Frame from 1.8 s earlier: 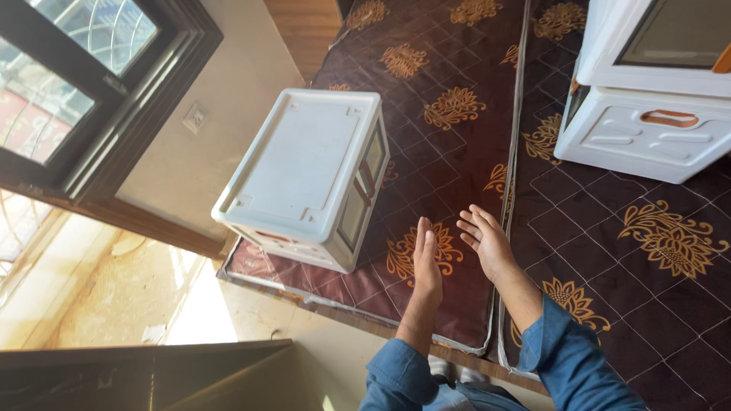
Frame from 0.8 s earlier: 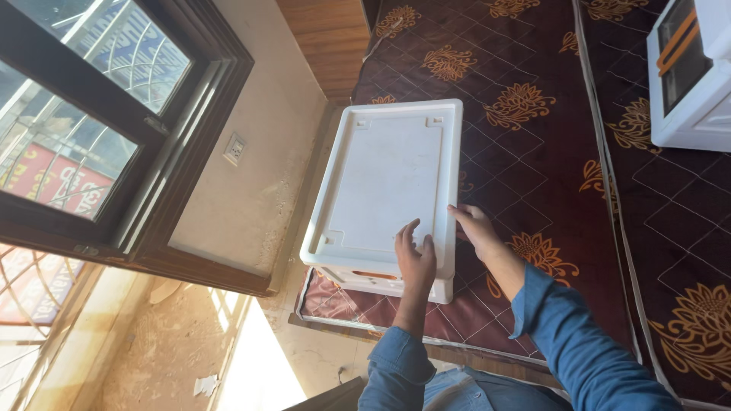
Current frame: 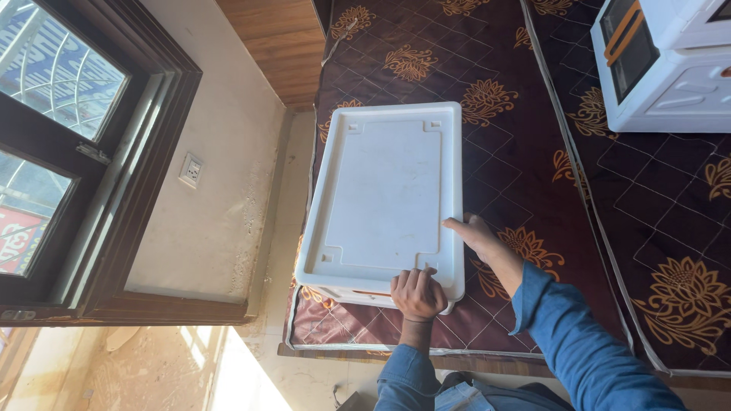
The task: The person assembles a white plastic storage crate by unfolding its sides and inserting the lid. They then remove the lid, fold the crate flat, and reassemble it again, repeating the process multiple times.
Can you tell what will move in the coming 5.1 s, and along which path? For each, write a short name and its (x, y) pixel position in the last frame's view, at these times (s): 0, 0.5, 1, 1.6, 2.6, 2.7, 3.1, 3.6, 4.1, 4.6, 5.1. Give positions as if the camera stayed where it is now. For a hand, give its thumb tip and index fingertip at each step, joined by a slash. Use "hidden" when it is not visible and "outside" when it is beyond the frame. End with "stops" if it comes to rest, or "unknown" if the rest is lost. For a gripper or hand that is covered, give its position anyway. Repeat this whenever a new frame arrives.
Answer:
white folding storage crate: (386, 209) (451, 212) (542, 210) (544, 209) (500, 197) (497, 195) (502, 193) (519, 190) (519, 188) (540, 193) (550, 198)
white plastic crate lid: (385, 196) (462, 194) (571, 194) (562, 185) (503, 174) (501, 172) (498, 170) (501, 162) (491, 163) (501, 168) (505, 168)
left hand: (431, 280)/(434, 269) (481, 296)/(485, 285) (522, 291)/(530, 277) (476, 245)/(447, 225) (393, 229)/(379, 216) (403, 237)/(392, 223) (472, 245)/(453, 232) (522, 238)/(494, 235) (534, 227)/(505, 229) (539, 225)/(502, 234) (534, 227)/(499, 239)
right hand: (444, 221)/(448, 225) (513, 240)/(514, 243) (580, 266)/(575, 262) (558, 248)/(558, 249) (470, 234)/(461, 249) (488, 233)/(482, 247) (597, 225)/(586, 239) (655, 206)/(639, 207) (623, 200)/(635, 200) (640, 199)/(647, 202) (648, 192)/(644, 197)

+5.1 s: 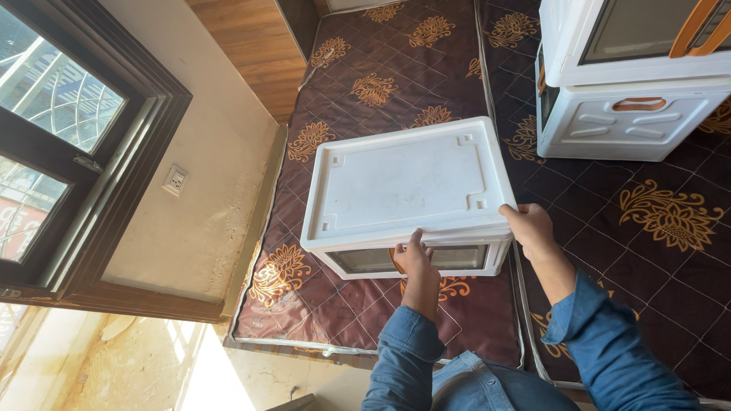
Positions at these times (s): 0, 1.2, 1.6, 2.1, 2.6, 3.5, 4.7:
white plastic crate lid: (405, 183) (400, 176) (394, 172) (435, 168) (550, 176) (681, 252) (671, 283)
left hand: (420, 234)/(401, 245) (423, 230)/(398, 241) (421, 220)/(408, 224) (454, 225)/(441, 229) (553, 251)/(538, 242) (720, 321)/(687, 306) outside/(713, 332)
right hand: (502, 207)/(508, 212) (490, 185)/(496, 179) (495, 196)/(499, 196) (542, 205)/(548, 206) (676, 279)/(688, 276) outside outside

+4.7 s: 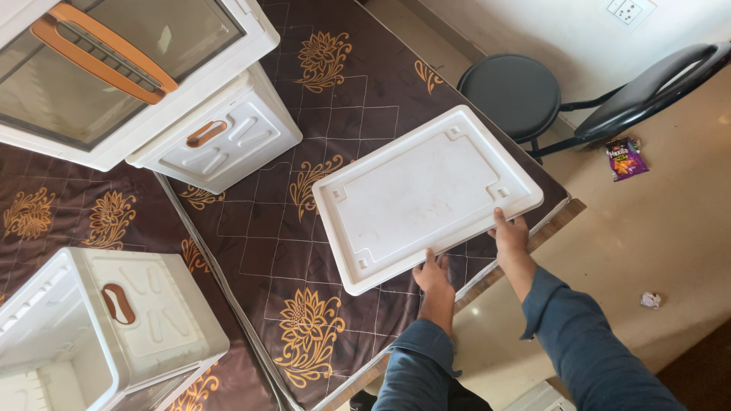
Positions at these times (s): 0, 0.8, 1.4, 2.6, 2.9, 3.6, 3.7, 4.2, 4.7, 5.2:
white folding storage crate: (97, 340) (97, 340) (97, 340) (97, 340) (106, 356) (115, 350) (114, 348) (103, 347) (96, 354) (94, 353)
white rectangular crate rim frame: (51, 342) (51, 342) (51, 342) (51, 342) (61, 363) (73, 357) (71, 357) (61, 355) (51, 359) (46, 363)
left hand: (428, 251)/(424, 253) (443, 259)/(440, 259) (367, 275)/(358, 261) outside outside/(98, 399) (135, 398)/(123, 392) (134, 398)/(121, 392) (120, 395)/(113, 391) (87, 394)/(77, 388) (87, 408)/(75, 401)
right hand: (497, 211)/(502, 209) (469, 234)/(477, 227) (407, 245)/(417, 229) (127, 401)/(109, 380) (128, 404)/(115, 389) (144, 393)/(141, 378) (142, 395)/(138, 380) (131, 390)/(127, 376) (90, 396)/(80, 386) (96, 400)/(89, 387)

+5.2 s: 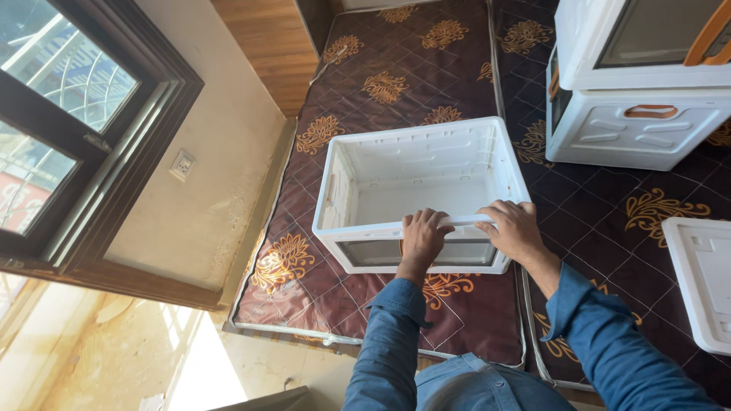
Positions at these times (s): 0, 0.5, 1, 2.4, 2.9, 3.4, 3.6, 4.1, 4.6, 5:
left hand: (452, 226)/(446, 215) (401, 228)/(395, 219) (376, 229)/(372, 219) (440, 226)/(435, 218) (468, 231)/(466, 224) (462, 229)/(459, 223) (456, 231)/(451, 223) (410, 234)/(400, 223) (319, 214)/(307, 206) (316, 217)/(311, 209)
right hand: (477, 226)/(479, 214) (433, 227)/(438, 218) (405, 228)/(410, 221) (506, 192)/(530, 181) (513, 190)/(524, 196) (505, 187)/(515, 194) (502, 189)/(510, 195) (407, 199)/(410, 194) (336, 205)/(341, 205) (312, 198)/(325, 204)

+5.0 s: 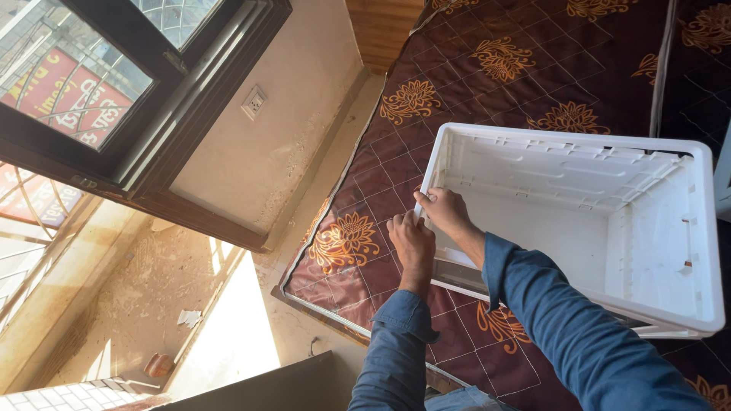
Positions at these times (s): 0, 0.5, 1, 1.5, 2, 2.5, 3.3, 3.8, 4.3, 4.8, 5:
white rectangular crate rim frame: (563, 217) (567, 194) (616, 224) (701, 245) outside outside outside outside outside outside outside
left hand: (420, 222)/(414, 210) (422, 218)/(415, 204) (462, 231)/(450, 223) (535, 271)/(524, 255) (684, 313)/(666, 294) outside outside outside outside outside outside
right hand: (417, 195)/(428, 204) (414, 190)/(426, 189) (485, 241)/(493, 216) (593, 305)/(620, 317) outside outside outside outside outside outside outside

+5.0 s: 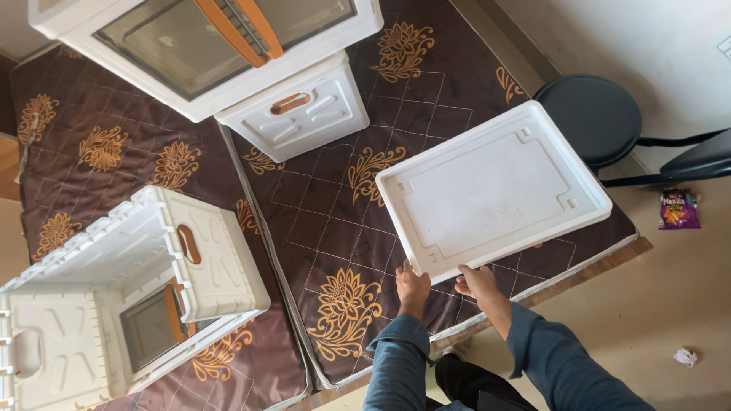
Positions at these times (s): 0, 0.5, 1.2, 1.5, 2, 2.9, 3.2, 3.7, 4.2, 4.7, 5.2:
white folding storage crate: (128, 299) (128, 299) (128, 299) (128, 299) (128, 299) (132, 306) (141, 302) (133, 305) (134, 302) (143, 305) (143, 298)
white rectangular crate rim frame: (489, 190) (476, 201) stops
left hand: (426, 273)/(406, 258) (374, 268)/(358, 259) (262, 337)/(255, 325) (230, 352)/(228, 336) (208, 350)/(210, 331) (190, 312)/(184, 298) (202, 303)/(184, 290) (207, 301)/(189, 285) (209, 300)/(193, 283) (217, 301)/(204, 282) (214, 300)/(201, 280)
right hand: (459, 264)/(473, 268) (412, 259)/(410, 260) (313, 299)/(319, 289) (271, 311)/(281, 293) (218, 326)/(234, 296) (184, 307)/(187, 273) (186, 298)/(193, 261) (199, 291)/(191, 263) (202, 290)/(195, 262) (206, 291)/(199, 263) (210, 286)/(203, 256)

